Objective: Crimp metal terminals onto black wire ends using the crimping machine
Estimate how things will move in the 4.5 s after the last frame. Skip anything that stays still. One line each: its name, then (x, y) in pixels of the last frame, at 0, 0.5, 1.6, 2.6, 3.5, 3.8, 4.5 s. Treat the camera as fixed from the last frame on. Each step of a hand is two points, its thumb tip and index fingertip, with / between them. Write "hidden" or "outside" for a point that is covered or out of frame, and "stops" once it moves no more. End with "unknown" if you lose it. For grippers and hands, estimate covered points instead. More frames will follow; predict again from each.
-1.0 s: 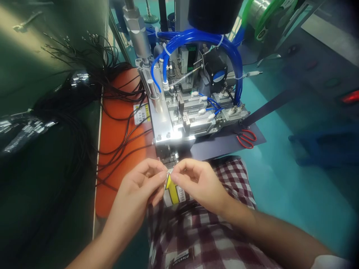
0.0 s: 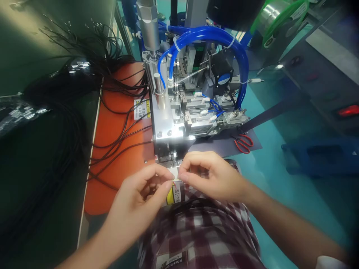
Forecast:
black cable with thin colored wire ends: (176, 181) (177, 183) (162, 164) (162, 168) (164, 169) (165, 169) (170, 174)
left hand: (176, 183)/(173, 185) (177, 187)/(174, 187) (163, 164)/(155, 162) (161, 163)/(158, 170) (162, 163)/(158, 171) (163, 168)/(159, 174) (171, 177)/(169, 186)
right hand: (180, 177)/(183, 184) (178, 179)/(182, 185) (166, 159)/(169, 169) (168, 167)/(168, 176) (170, 168)/(170, 166) (170, 166)/(170, 171) (175, 170)/(177, 177)

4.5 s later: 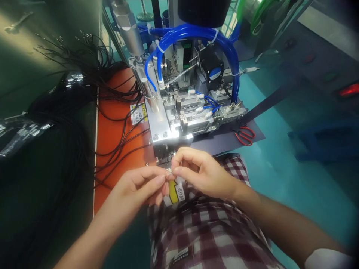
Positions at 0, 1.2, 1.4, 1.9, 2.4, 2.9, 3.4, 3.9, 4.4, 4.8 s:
black cable with thin colored wire ends: (169, 175) (176, 181) (174, 181) (171, 173) (171, 173) (167, 172) (168, 171) (168, 173) (169, 174) (170, 176)
left hand: (170, 177)/(170, 186) (175, 184)/(173, 190) (173, 184)/(173, 190) (172, 178)/(170, 177) (170, 173)/(167, 175) (166, 166)/(164, 176) (167, 167)/(166, 177) (166, 169)/(166, 175) (167, 171)/(172, 168) (169, 174)/(169, 175)
right hand: (174, 171)/(176, 177) (174, 173)/(177, 178) (178, 175)/(180, 182) (178, 171)/(180, 178) (166, 174)/(177, 179) (167, 173)/(172, 178) (168, 173)/(170, 174) (169, 171)/(171, 176) (170, 174)/(173, 179) (171, 176)/(173, 182)

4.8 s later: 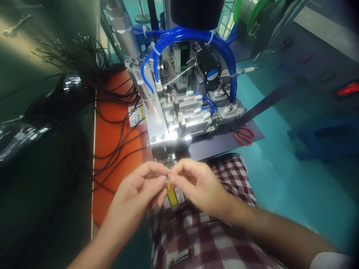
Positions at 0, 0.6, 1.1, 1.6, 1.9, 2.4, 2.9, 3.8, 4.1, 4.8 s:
black cable with thin colored wire ends: (168, 179) (171, 175) (174, 168) (174, 163) (175, 164) (175, 163) (173, 164) stops
left hand: (167, 176)/(168, 177) (172, 174)/(168, 176) (174, 168)/(168, 171) (173, 162)/(166, 166) (174, 164)/(169, 167) (174, 166)/(170, 168) (172, 167)/(166, 168) (172, 169)/(169, 171) (173, 168)/(167, 172) (174, 166)/(167, 172)
right hand: (170, 178)/(172, 184) (174, 173)/(175, 179) (175, 165)/(180, 169) (177, 161)/(178, 165) (180, 162)/(181, 167) (179, 160)/(180, 166) (172, 168)/(177, 169) (180, 166)/(178, 172) (180, 166)/(180, 171) (178, 164)/(179, 168)

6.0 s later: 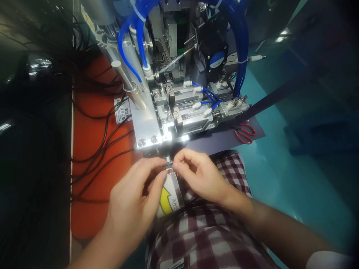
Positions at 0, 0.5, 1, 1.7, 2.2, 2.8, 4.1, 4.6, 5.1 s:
black cable with thin colored wire ends: (169, 170) (169, 160) stops
left hand: (164, 175)/(165, 170) (156, 169)/(165, 163) stops
right hand: (174, 164)/(177, 172) (172, 157)/(174, 163) stops

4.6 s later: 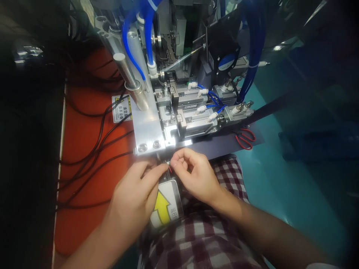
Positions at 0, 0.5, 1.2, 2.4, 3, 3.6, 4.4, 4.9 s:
right hand: (172, 163)/(174, 167) (174, 163)/(175, 166) (172, 160)/(173, 166) (173, 162)/(174, 167) (172, 161)/(174, 166) (171, 162)/(172, 163) (169, 161)/(173, 167) (170, 172)/(174, 178)

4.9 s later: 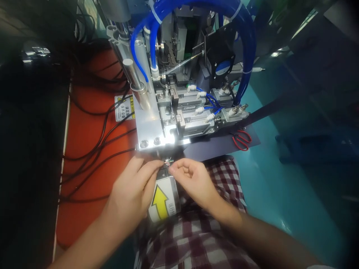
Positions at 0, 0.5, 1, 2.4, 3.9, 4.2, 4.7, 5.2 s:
left hand: (154, 171)/(162, 166) (153, 171)/(163, 165) (153, 173)/(163, 165) (145, 175)/(159, 168) (146, 176)/(159, 165) stops
right hand: (169, 169)/(173, 175) (174, 163)/(175, 171) (172, 163)/(175, 167) (170, 158)/(175, 167) (171, 161)/(174, 165) (171, 162)/(173, 165) (170, 160)/(172, 166) (170, 157)/(173, 164)

